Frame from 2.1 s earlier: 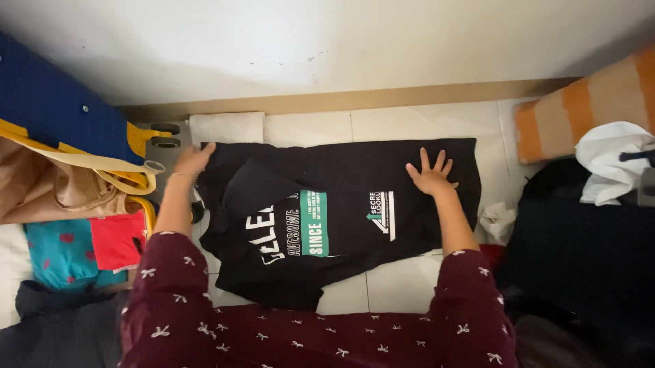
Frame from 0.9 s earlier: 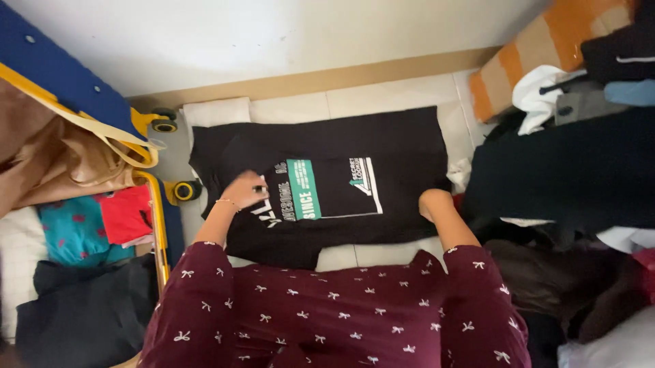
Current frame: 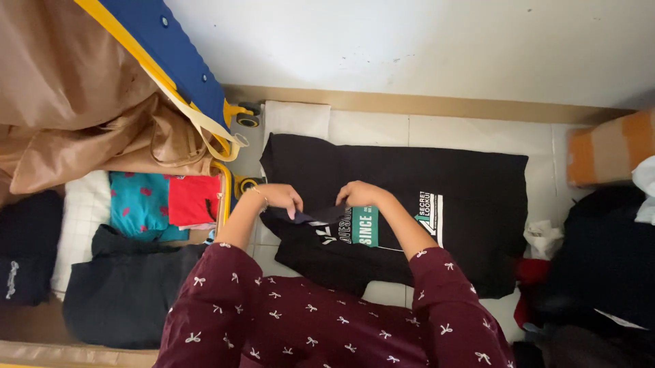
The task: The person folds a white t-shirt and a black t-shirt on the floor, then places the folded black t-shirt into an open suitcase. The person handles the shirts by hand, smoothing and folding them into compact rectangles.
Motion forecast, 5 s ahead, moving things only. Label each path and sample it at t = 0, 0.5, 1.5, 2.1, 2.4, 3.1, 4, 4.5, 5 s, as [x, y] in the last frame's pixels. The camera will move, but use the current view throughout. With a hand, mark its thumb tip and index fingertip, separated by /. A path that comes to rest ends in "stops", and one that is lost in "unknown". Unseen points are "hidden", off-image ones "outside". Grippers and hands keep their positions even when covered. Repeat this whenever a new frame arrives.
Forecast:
black printed t-shirt: [391, 215] [394, 219] [383, 179] [383, 172] [387, 189] [378, 196] [395, 174] [405, 154] [408, 154]
left hand: [291, 215]/[300, 209] [288, 174]/[292, 153] [263, 64]/[272, 53] [270, 70]/[277, 62] [306, 141]/[310, 118] [295, 139]/[270, 113] [302, 175]/[297, 170] [312, 198]/[299, 190] [304, 193]/[305, 188]
right hand: [346, 202]/[335, 199] [348, 177]/[349, 159] [525, 131]/[540, 121] [531, 116]/[532, 106] [489, 152]/[518, 129] [473, 168]/[488, 154] [365, 206]/[369, 200] [363, 219]/[375, 201] [356, 198]/[363, 196]

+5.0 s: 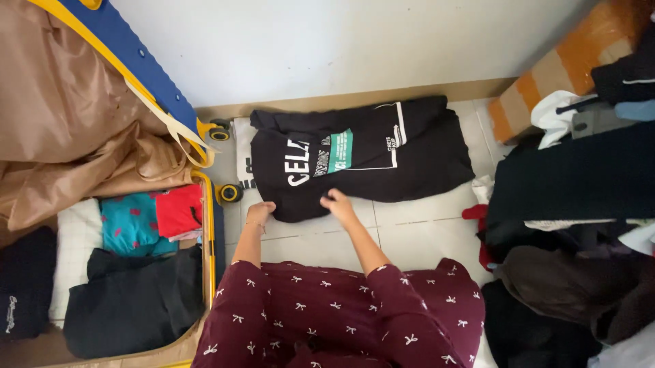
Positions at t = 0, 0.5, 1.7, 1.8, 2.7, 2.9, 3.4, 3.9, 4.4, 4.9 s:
black printed t-shirt: [358, 153] [352, 148] [354, 157] [358, 161] [354, 163] [349, 165] [351, 163] [350, 169] [358, 186] [348, 196]
left hand: [274, 206]/[274, 203] [316, 228]/[293, 182] [291, 212]/[283, 205] [283, 218]/[276, 209] [268, 210]/[259, 201] [265, 207]/[254, 202] [255, 206]/[253, 206] [254, 226]/[245, 227] [258, 171]/[242, 156] [247, 165]/[244, 160]
right hand: [321, 200]/[327, 197] [314, 175]/[308, 166] [337, 182]/[340, 188] [334, 200]/[341, 206] [424, 183]/[438, 175] [419, 183]/[445, 177] [451, 192]/[459, 189] [454, 190]/[464, 182] [409, 176]/[419, 164] [387, 166]/[395, 150]

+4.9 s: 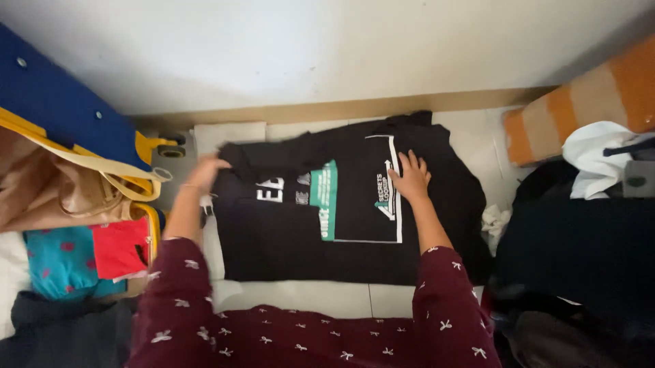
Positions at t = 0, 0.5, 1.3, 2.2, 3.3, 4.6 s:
black printed t-shirt: [343, 204] [329, 197] [331, 191] [333, 190] [324, 191] [346, 180]
left hand: [228, 164]/[226, 156] [213, 162]/[208, 141] [302, 205]/[295, 164] [325, 205]/[315, 169] [345, 222]/[324, 182] [250, 215]/[236, 207]
right hand: [389, 172]/[400, 153] [406, 146]/[431, 130] [417, 173]/[438, 158] [393, 189]/[403, 174] [375, 170]/[379, 155] [455, 227]/[466, 203]

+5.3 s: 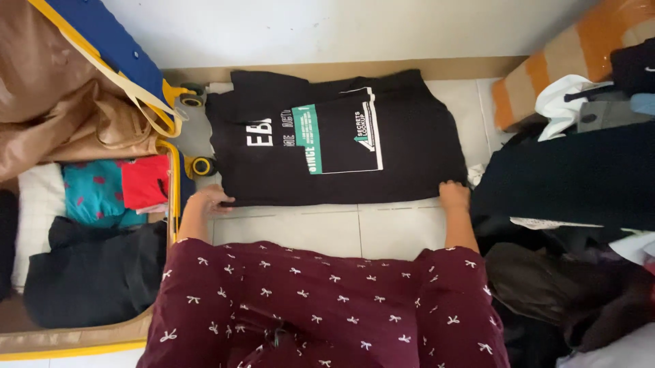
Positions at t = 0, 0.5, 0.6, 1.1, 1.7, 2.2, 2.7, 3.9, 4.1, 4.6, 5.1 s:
black printed t-shirt: [336, 143] [331, 153] [331, 150] [330, 157] [326, 154] [329, 153] [326, 154] [320, 161] [319, 159] [322, 158] [327, 170]
left hand: [232, 199]/[227, 196] [229, 204]/[226, 206] [227, 190]/[225, 195] [220, 177]/[214, 177] [215, 205]/[210, 207] [207, 203]/[206, 202] [242, 174]/[245, 166] [323, 215]/[331, 179] [323, 213]/[331, 178] [326, 221]/[334, 185] [325, 203]/[329, 180]
right hand: [445, 192]/[444, 188] [456, 195]/[456, 194] [460, 182]/[462, 181] [470, 158]/[477, 153] [455, 195]/[464, 191] [458, 190]/[461, 188] [397, 163]/[386, 146] [360, 183]/[361, 162] [377, 177]/[383, 159] [424, 176]/[434, 159] [427, 180]/[439, 165]

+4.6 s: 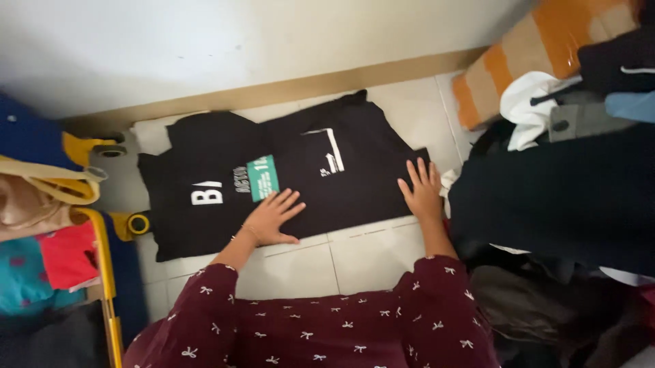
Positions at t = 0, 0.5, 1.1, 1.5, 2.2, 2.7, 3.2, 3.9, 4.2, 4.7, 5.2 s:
black printed t-shirt: [287, 176] [295, 186] [306, 185] [296, 175] [303, 174] [294, 184] [294, 183] [296, 182] [292, 182] [294, 179] [306, 179]
left hand: [299, 245]/[304, 203] [296, 224]/[298, 197] [204, 152]/[202, 150] [180, 94]/[178, 88] [222, 210]/[223, 204] [213, 233]/[217, 224] [205, 243]/[206, 226] [187, 215]/[183, 202] [283, 242]/[290, 205] [260, 251]/[257, 200] [217, 163]/[209, 147]
right hand: [399, 180]/[408, 161] [404, 183]/[414, 165] [256, 135]/[269, 132] [253, 87]/[258, 83] [363, 146]/[360, 133] [405, 136]/[408, 134] [404, 186]/[392, 174] [388, 168]/[389, 161] [304, 226]/[299, 205] [393, 188]/[405, 169] [380, 147]/[390, 133]

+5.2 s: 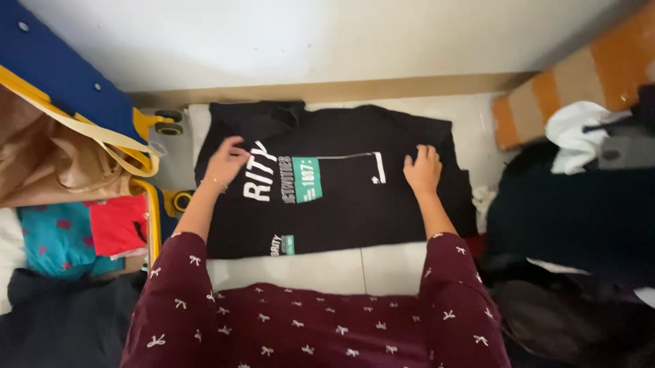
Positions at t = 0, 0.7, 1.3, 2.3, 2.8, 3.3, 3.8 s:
left hand: [249, 157]/[243, 140] [225, 112]/[205, 94] [232, 138]/[234, 117] [216, 111]/[210, 94] [209, 122]/[198, 110] [191, 119]/[187, 111] [184, 196]/[188, 193]
right hand: [407, 158]/[419, 145] [359, 123]/[364, 103] [290, 132]/[303, 117] [313, 110]/[316, 101] [413, 111]/[413, 100] [448, 110]/[447, 106] [461, 173]/[454, 175]

